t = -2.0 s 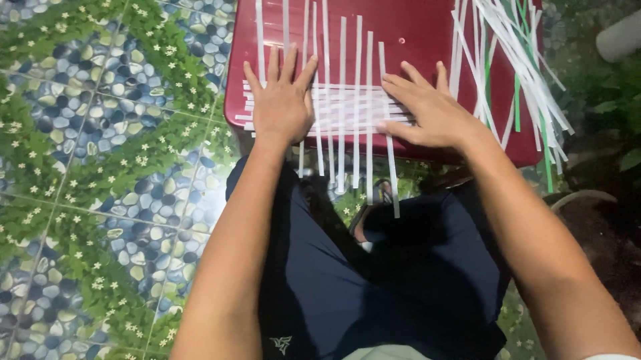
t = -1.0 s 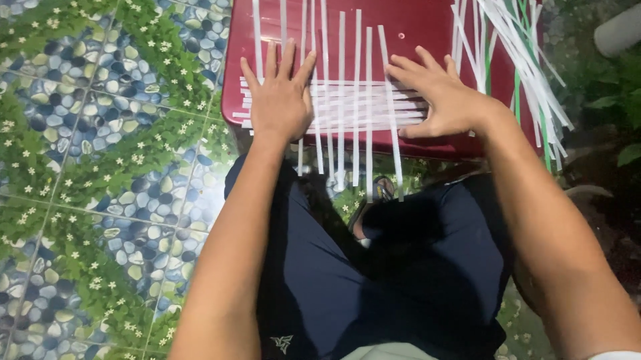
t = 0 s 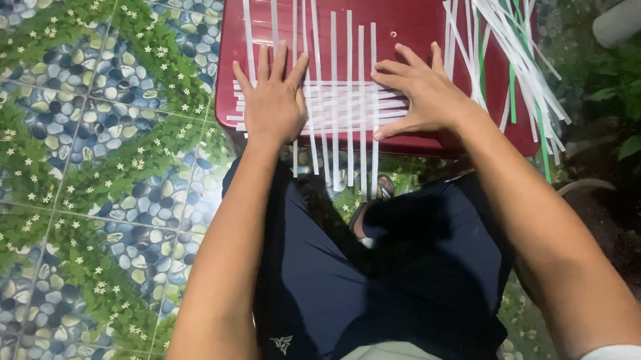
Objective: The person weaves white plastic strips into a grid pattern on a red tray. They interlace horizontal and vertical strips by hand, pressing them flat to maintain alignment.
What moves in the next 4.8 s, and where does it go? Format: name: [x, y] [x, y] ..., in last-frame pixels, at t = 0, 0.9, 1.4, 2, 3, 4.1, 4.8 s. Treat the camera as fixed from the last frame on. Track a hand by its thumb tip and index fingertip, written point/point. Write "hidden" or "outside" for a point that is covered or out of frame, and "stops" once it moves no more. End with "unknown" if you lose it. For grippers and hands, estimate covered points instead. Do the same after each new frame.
left hand: [301, 88]/[306, 52] [301, 89]/[306, 52] [301, 88]/[307, 53] [301, 88]/[306, 53] [377, 94]/[356, 49] [368, 98]/[350, 60] [368, 99]/[348, 61]
right hand: [379, 139]/[372, 75] [358, 146]/[357, 74] [359, 144]/[358, 66] [360, 127]/[357, 67] [379, 68]/[359, 50] [359, 72]/[349, 50] [359, 76]/[346, 53]

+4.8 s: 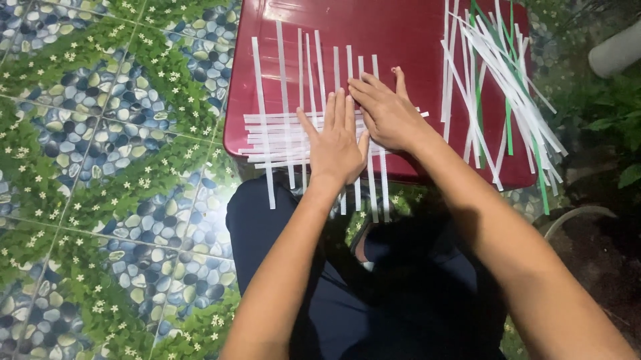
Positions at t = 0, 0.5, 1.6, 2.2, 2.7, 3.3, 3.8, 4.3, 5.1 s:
left hand: [369, 130]/[351, 95] [368, 131]/[350, 96] [370, 128]/[352, 95] [369, 129]/[350, 96] [369, 129]/[351, 95] [369, 128]/[351, 94] [369, 129]/[351, 95] [371, 129]/[352, 94] [342, 99]/[329, 71]
right hand: [361, 108]/[349, 87] [369, 107]/[360, 88] [363, 93]/[361, 73] [372, 96]/[372, 78] [388, 151]/[380, 83] [391, 161]/[374, 85] [385, 163]/[375, 87] [387, 164]/[374, 87] [347, 135]/[328, 63]

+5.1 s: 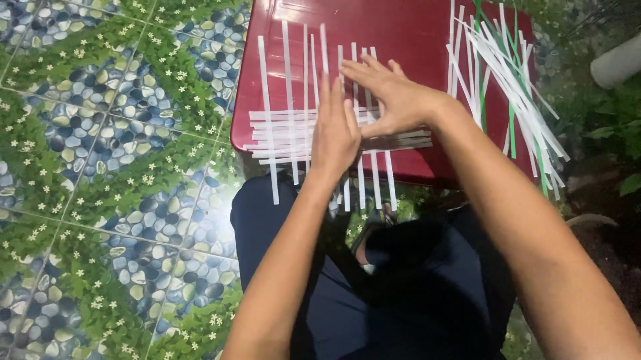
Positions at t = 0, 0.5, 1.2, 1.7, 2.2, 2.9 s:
left hand: [351, 100]/[339, 74] [332, 117]/[311, 90] [332, 118]/[312, 90] [336, 117]/[310, 91] [240, 90]/[213, 60] [249, 96]/[223, 76]
right hand: [355, 136]/[339, 65] [334, 142]/[320, 95] [334, 143]/[327, 98] [337, 143]/[326, 96] [276, 154]/[269, 85] [271, 173]/[264, 97]

